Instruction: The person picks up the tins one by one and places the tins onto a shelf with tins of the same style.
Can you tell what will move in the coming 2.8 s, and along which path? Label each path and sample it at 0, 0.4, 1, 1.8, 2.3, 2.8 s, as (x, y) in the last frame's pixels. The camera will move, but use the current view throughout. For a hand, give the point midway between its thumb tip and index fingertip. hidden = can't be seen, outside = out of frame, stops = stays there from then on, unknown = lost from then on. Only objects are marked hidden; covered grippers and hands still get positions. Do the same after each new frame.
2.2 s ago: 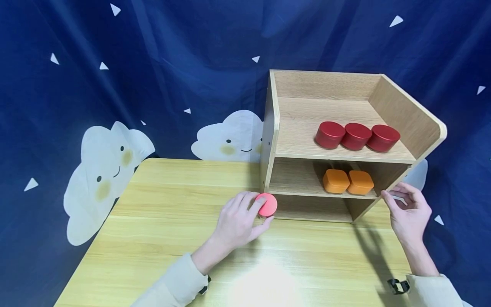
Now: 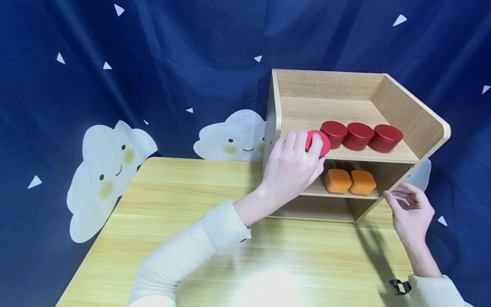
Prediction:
round red tin: (316, 145) (313, 144) (310, 138) (307, 134) stops
left hand: (317, 146) (316, 143) (311, 135) stops

